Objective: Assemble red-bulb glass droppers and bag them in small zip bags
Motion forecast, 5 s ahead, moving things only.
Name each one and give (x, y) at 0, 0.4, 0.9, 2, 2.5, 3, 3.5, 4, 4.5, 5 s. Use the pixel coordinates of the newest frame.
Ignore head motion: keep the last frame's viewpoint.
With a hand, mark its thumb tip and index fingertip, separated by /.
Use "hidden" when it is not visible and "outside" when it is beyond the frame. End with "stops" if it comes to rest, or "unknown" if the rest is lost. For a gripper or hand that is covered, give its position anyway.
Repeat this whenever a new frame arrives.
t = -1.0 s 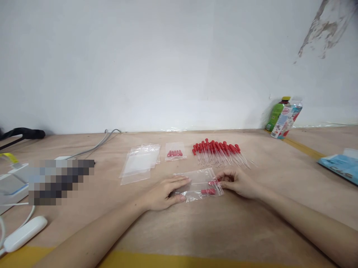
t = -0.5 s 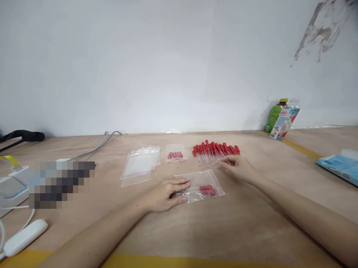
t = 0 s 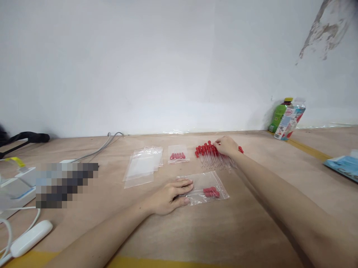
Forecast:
red-bulb glass dropper: hidden (223, 148) (221, 171) (201, 187) stops
red-bulb glass dropper: hidden hidden hidden hidden hidden (232, 163) (218, 177) (208, 181) (200, 183) (200, 184)
right hand: (214, 143)/(214, 144) (226, 135)/(226, 137) (229, 164)/(231, 166) (225, 158)/(225, 159) (219, 145)/(220, 148) (236, 148)/(241, 145) (226, 166)/(230, 165) (216, 179)/(218, 177) (209, 178)/(211, 180) (215, 149)/(214, 149)

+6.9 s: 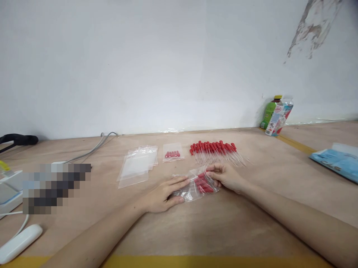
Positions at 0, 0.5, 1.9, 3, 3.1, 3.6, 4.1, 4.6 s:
clear zip bag: (196, 185) (196, 184) (196, 186) (174, 152) stops
clear zip bag: hidden hidden hidden hidden hidden (166, 154) (188, 185) (188, 185)
red-bulb glass dropper: (201, 175) (196, 175) (193, 178) hidden hidden hidden hidden hidden
left hand: (183, 200)/(191, 181) (183, 200)/(191, 182) (183, 201)/(191, 182) (145, 166)/(136, 163) (142, 165)/(138, 163) (153, 163)/(157, 157) (183, 201)/(190, 183) (184, 202)/(190, 182)
right hand: (205, 174)/(206, 173) (203, 173)/(205, 172) (204, 174)/(208, 181) (179, 151)/(180, 153) (181, 155)/(183, 158) (216, 152)/(214, 152) (199, 149)/(202, 150) (205, 145)/(207, 151)

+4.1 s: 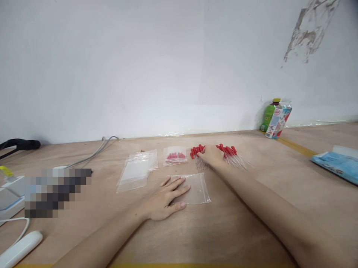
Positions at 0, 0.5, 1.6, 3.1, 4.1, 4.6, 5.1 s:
clear zip bag: (189, 190) (189, 189) (191, 189) (196, 186) (199, 188) stops
red-bulb glass dropper: hidden (208, 148) (206, 188) (199, 194) (200, 198) stops
red-bulb glass dropper: hidden hidden hidden hidden hidden (218, 148) (217, 172)
right hand: (200, 153)/(203, 154) (206, 148)/(208, 154) (212, 190)/(209, 187) (210, 182)/(215, 184) (217, 155)/(217, 155) (217, 150)/(218, 153) (218, 167)/(225, 162)

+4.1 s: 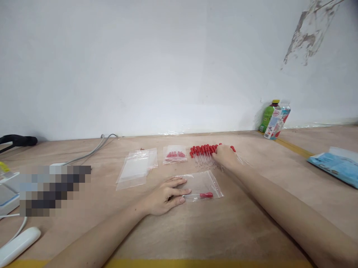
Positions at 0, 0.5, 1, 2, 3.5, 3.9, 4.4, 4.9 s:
red-bulb glass dropper: hidden (217, 147) (217, 171) (200, 191) stops
red-bulb glass dropper: hidden hidden hidden hidden (226, 168) (206, 184) (196, 187) (196, 188)
left hand: (184, 200)/(192, 192) (184, 201)/(192, 191) (185, 202)/(192, 188) (184, 202)/(191, 182) unknown
right hand: (217, 154)/(216, 154) (217, 149)/(217, 152) (218, 166)/(224, 161) (209, 187)/(209, 193) (231, 155)/(235, 158) (216, 179)/(217, 180) (214, 184)/(209, 183) (229, 155)/(229, 156)

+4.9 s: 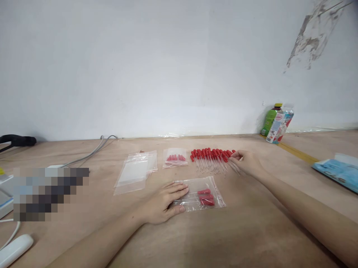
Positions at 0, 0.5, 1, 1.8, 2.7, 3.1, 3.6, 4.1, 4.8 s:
red-bulb glass dropper: hidden (232, 159) (226, 170) (211, 183) (196, 190) (196, 190) (196, 190) (196, 190) hidden
red-bulb glass dropper: hidden hidden hidden hidden (238, 159) (234, 155) (224, 171) (219, 177) (209, 184)
right hand: (231, 159)/(232, 160) (228, 157)/(231, 164) (219, 169)/(230, 154) (217, 180)/(218, 179) (233, 156)/(235, 158) (230, 151)/(232, 157) (224, 167)/(229, 163) (221, 172)/(225, 172) (215, 186)/(215, 181)

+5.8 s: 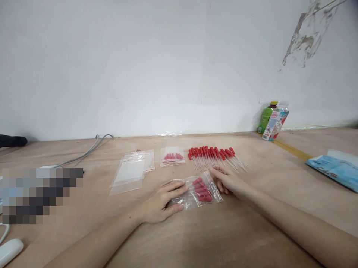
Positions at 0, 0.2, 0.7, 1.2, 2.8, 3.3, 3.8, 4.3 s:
clear zip bag: (197, 191) (197, 191) (192, 156) hidden (169, 156) stops
red-bulb glass dropper: hidden hidden hidden (237, 158) (237, 157) (235, 154) (217, 174) (208, 188)
left hand: (182, 208)/(190, 188) (182, 208)/(190, 188) (151, 171)/(145, 164) (139, 171)/(130, 167) unknown
right hand: (208, 173)/(208, 177) (205, 182)/(207, 186) (198, 152)/(196, 151) unknown

